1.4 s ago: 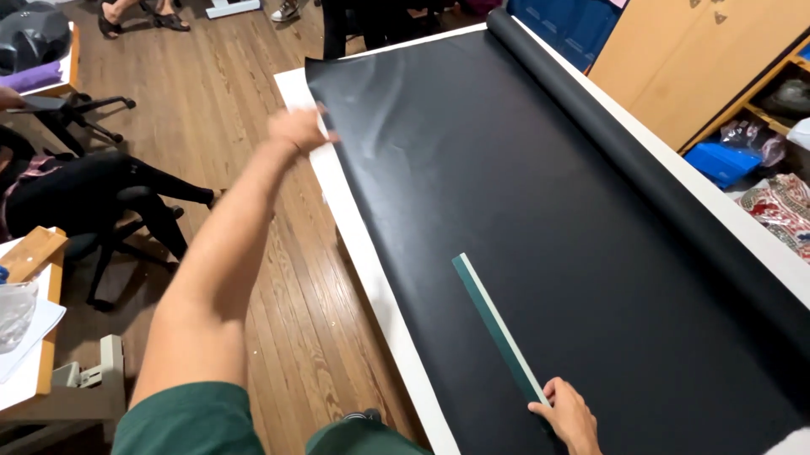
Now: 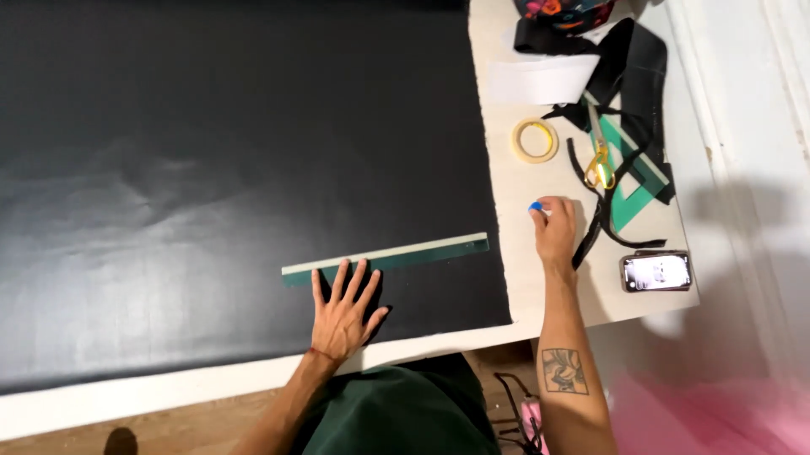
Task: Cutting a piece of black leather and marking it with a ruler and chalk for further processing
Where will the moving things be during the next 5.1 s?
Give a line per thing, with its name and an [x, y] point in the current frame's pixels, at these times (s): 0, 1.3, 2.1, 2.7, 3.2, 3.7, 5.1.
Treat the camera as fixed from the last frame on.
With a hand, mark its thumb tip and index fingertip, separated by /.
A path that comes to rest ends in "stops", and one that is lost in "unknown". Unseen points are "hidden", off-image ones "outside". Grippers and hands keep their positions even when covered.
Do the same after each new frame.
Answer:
green transparent ruler: [385, 259] [471, 251] [377, 346] [377, 346] [377, 346] [377, 346] [470, 233]
blue tailor's chalk: [537, 207] [470, 318] [473, 247] [475, 199] [512, 248] [526, 276] [520, 284]
left hand: [388, 307]/[381, 270] [407, 219]/[401, 193] [294, 329]/[251, 312] [320, 324]/[261, 311] [382, 309]/[349, 282] [480, 300]/[460, 245] [444, 315]/[434, 248]
right hand: [532, 206]/[542, 197] [473, 320]/[460, 310] [391, 207]/[390, 193] [480, 195]/[484, 193] [516, 245]/[523, 246] [528, 272]/[526, 264] [523, 282]/[520, 274]

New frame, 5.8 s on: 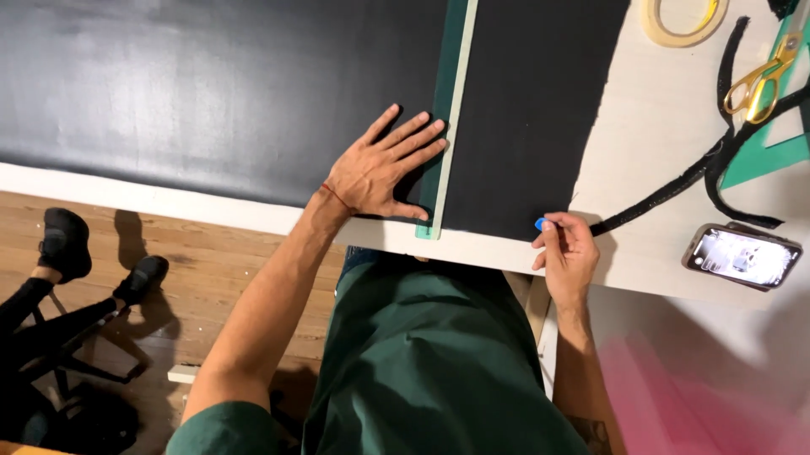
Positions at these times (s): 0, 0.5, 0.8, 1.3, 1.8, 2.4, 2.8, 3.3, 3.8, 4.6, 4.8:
green transparent ruler: [447, 99] [449, 36] [451, 15] outside outside outside outside outside outside outside outside
blue tailor's chalk: [542, 224] hidden hidden hidden hidden hidden hidden hidden [582, 218] outside outside
left hand: [433, 226]/[450, 142] [429, 251]/[440, 188] [433, 242]/[437, 199] [434, 185]/[423, 160] [399, 193]/[380, 144] [415, 131]/[400, 81] [476, 144]/[499, 59] [479, 152]/[508, 59] [479, 155]/[507, 62] [476, 153]/[503, 68] [476, 148]/[504, 66]
right hand: [550, 222]/[549, 215] [536, 234]/[530, 232] [467, 247]/[470, 234] [439, 157]/[435, 119] [432, 153]/[426, 105] [450, 142]/[473, 136] [497, 219]/[508, 184] [490, 231]/[508, 219] [596, 214]/[592, 201] outside outside

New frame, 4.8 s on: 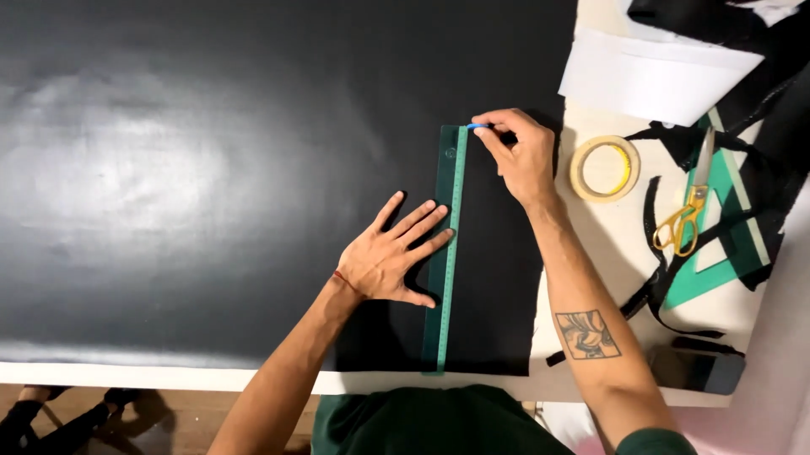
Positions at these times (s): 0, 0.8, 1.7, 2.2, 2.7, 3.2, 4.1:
green transparent ruler: [444, 248] [443, 242] [441, 240] [404, 258] [261, 250] [230, 249] [223, 258]
blue tailor's chalk: [477, 126] [475, 127] [471, 128] [504, 204] [341, 393] [244, 411] [277, 362]
left hand: [438, 310]/[454, 233] [438, 305]/[451, 230] [439, 306]/[448, 231] [402, 317]/[407, 238] [261, 304]/[260, 223] [231, 307]/[242, 227] [222, 312]/[232, 233]
right hand: [478, 127]/[477, 119] [476, 128]/[472, 120] [474, 130]/[472, 119] [503, 204]/[502, 198] [340, 398]/[334, 391] [236, 424]/[239, 414] [278, 367]/[275, 358]

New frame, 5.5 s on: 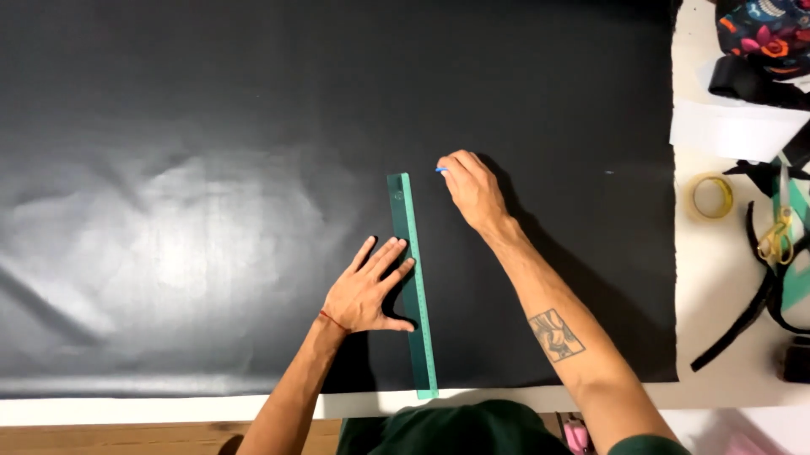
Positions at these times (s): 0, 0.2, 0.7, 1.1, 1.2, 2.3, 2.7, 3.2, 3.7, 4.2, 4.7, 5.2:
green transparent ruler: [413, 284] [413, 283] [413, 285] [414, 284] [395, 292] [265, 274] [260, 275] [254, 277] [256, 269] [256, 268] [271, 301] [220, 291]
blue tailor's chalk: [442, 169] [437, 168] [439, 171] [514, 166] [542, 209] [276, 431] [294, 395] [283, 171] [283, 168] [286, 166] [310, 205] [389, 271]
left hand: [416, 332]/[416, 260] [417, 330]/[415, 259] [417, 331]/[416, 261] [418, 331]/[415, 258] [399, 335]/[393, 263] [262, 323]/[269, 249] [257, 326]/[266, 250] [250, 326]/[261, 249] [252, 317]/[264, 245] [254, 319]/[261, 248] [266, 346]/[277, 278] [220, 344]/[215, 263]
right hand: [441, 169]/[437, 164] [440, 168]/[436, 163] [441, 170]/[438, 167] [511, 171]/[513, 165] [542, 213]/[543, 206] [274, 438]/[273, 435] [296, 395]/[289, 391] [283, 173]/[281, 166] [283, 167]/[282, 162] [288, 168]/[288, 165] [312, 204]/[310, 202] [387, 274]/[388, 273]

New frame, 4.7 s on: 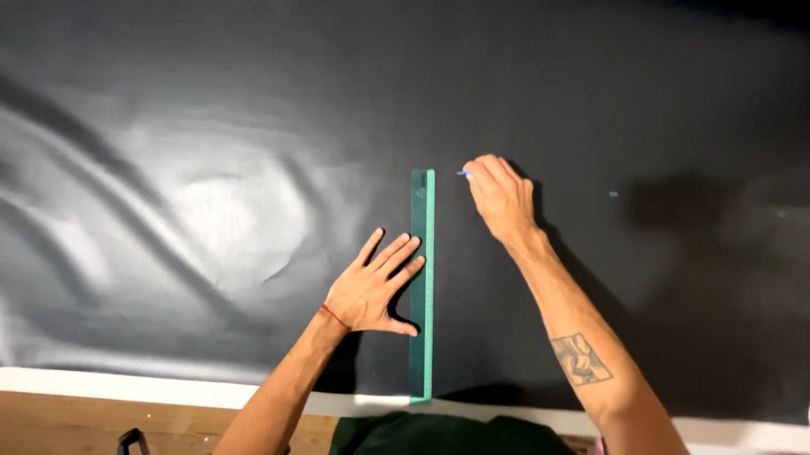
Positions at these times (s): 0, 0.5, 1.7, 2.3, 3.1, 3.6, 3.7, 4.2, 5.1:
green transparent ruler: [421, 286] [382, 279] [309, 277] [303, 274] [304, 276] [298, 274] [286, 283] [281, 283] [228, 301]
blue tailor's chalk: [464, 173] [594, 284] [334, 434] [329, 433] [346, 117] [341, 120] [339, 119] [337, 118] [445, 192]
left hand: [421, 336]/[427, 259] [376, 333]/[381, 248] [304, 328]/[315, 245] [299, 332]/[308, 242] [295, 332]/[306, 240] [291, 335]/[297, 242] [286, 342]/[286, 249] [283, 348]/[279, 255] [235, 354]/[214, 263]
right hand: [468, 173]/[464, 169] [590, 286]/[593, 285] [336, 443]/[332, 438] [327, 441]/[325, 432] [340, 117]/[336, 107] [339, 123]/[335, 112] [338, 123]/[334, 112] [341, 124]/[338, 115] [442, 196]/[446, 185]

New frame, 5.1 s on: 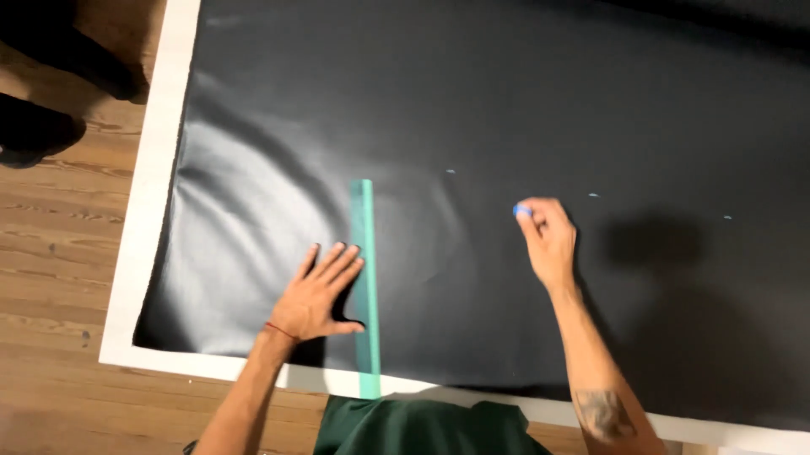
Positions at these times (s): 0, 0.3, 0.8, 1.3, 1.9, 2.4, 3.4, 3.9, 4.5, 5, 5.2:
green transparent ruler: [366, 288] [312, 273] [304, 255] [300, 250] [300, 250] [296, 258] [290, 252] [289, 253] [274, 258] [266, 254] [268, 254]
blue tailor's chalk: [521, 210] [437, 318] [293, 402] [290, 400] [312, 370] [346, 161] [333, 151] [324, 151] [397, 196] [375, 227] [376, 227]
left hand: [365, 331]/[362, 259] [307, 316]/[310, 243] [294, 299]/[308, 229] [294, 295]/[306, 226] [293, 297]/[305, 226] [289, 300]/[301, 229] [286, 296]/[293, 225] [285, 296]/[293, 226] [273, 297]/[275, 227] [272, 282]/[253, 235] [274, 279]/[255, 233]
right hand: [519, 213]/[522, 205] [435, 319]/[433, 317] [289, 404]/[290, 404] [281, 410]/[288, 406] [310, 371]/[305, 366] [342, 163]/[340, 156] [330, 152]/[329, 149] [323, 152]/[325, 150] [393, 200]/[398, 193] [374, 228]/[376, 223] [374, 229]/[377, 222]

